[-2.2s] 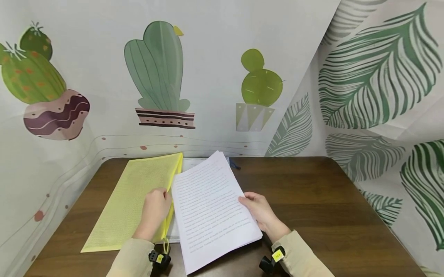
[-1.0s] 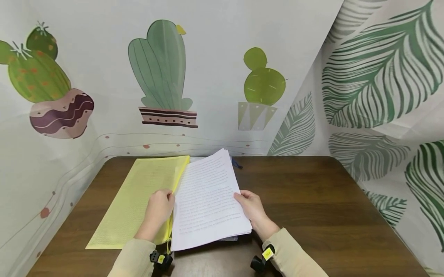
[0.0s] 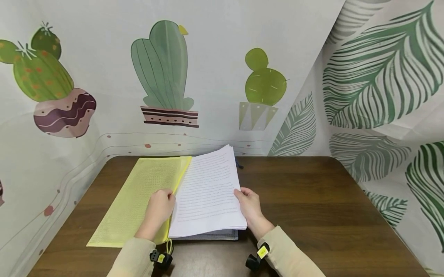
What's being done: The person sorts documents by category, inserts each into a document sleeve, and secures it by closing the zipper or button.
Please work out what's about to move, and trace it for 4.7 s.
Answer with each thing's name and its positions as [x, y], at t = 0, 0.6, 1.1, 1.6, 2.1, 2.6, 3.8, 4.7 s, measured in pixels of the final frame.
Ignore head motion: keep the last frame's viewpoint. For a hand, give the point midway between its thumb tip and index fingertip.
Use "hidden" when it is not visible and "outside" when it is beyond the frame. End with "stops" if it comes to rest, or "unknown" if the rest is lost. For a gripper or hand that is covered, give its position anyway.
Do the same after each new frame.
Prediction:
stack of printed white papers: [207, 195] [206, 193] [204, 196] [203, 197] [201, 196] [199, 197] [193, 196] [187, 196]
yellow mesh zipper pouch: [146, 199] [147, 198] [149, 200] [148, 200] [150, 200] [151, 200] [154, 199] [155, 200]
right hand: [235, 191] [234, 191] [230, 193] [231, 200] [229, 201] [227, 201] [221, 199] [215, 199]

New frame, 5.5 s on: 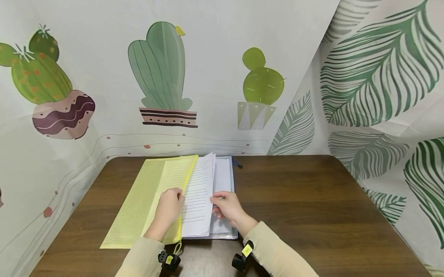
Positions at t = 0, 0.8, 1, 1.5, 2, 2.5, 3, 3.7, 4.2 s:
stack of printed white papers: [182, 196] [179, 196] [178, 196] [175, 196] [173, 196] [172, 196] [168, 196] [165, 197] [165, 197]
right hand: [211, 199] [208, 198] [207, 198] [205, 198] [202, 197] [199, 196] [196, 197] [193, 198] [192, 199]

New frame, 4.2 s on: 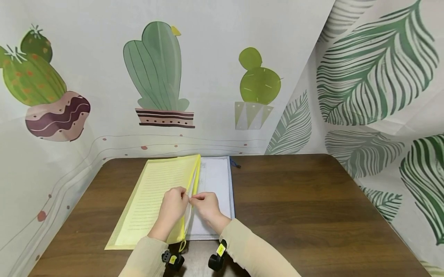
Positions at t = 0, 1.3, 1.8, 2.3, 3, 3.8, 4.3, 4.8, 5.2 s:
left hand: [186, 194] [185, 190] [185, 190] [184, 188] [184, 191] [186, 222] stops
right hand: [190, 200] [193, 204] [191, 206] [186, 222] [187, 233] [190, 227] [189, 225] stops

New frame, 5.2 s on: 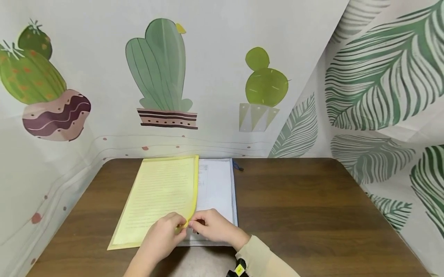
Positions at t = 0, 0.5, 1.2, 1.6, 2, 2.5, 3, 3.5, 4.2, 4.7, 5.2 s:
left hand: [185, 229] [182, 228] [184, 225] [183, 226] [183, 225] [188, 220] [189, 218] [188, 220] [185, 221] stops
right hand: [191, 227] [192, 223] [195, 219] [196, 220] [198, 215] [197, 215] [197, 215] [197, 214] [200, 207] [201, 201] [201, 199]

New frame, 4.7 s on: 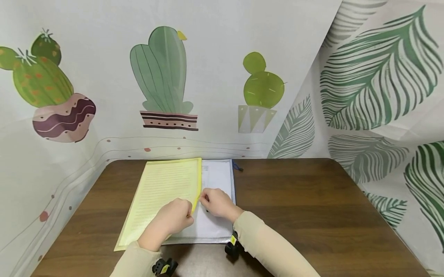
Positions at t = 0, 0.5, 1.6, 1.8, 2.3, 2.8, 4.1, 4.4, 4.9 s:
right hand: [202, 200] [201, 198] [201, 193] [200, 191] [201, 189] [201, 188] [201, 182] stops

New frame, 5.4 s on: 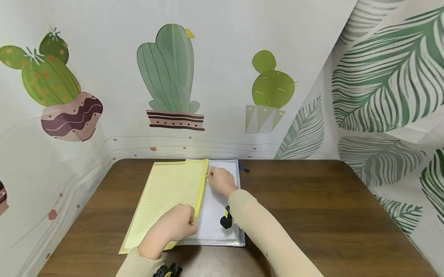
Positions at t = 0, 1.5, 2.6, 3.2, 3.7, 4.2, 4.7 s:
stack of printed white papers: [171, 202] [175, 206] [178, 208] [178, 211] [173, 208] [164, 203] [157, 198]
yellow mesh zipper pouch: [171, 202] [175, 207] [178, 209] [178, 211] [173, 209] [164, 203] [157, 199]
left hand: [188, 227] [192, 234] [193, 244] [191, 248] [189, 237] [181, 229] [171, 227]
right hand: [210, 178] [216, 173] [219, 167] [222, 167] [218, 172] [222, 176] [240, 188]

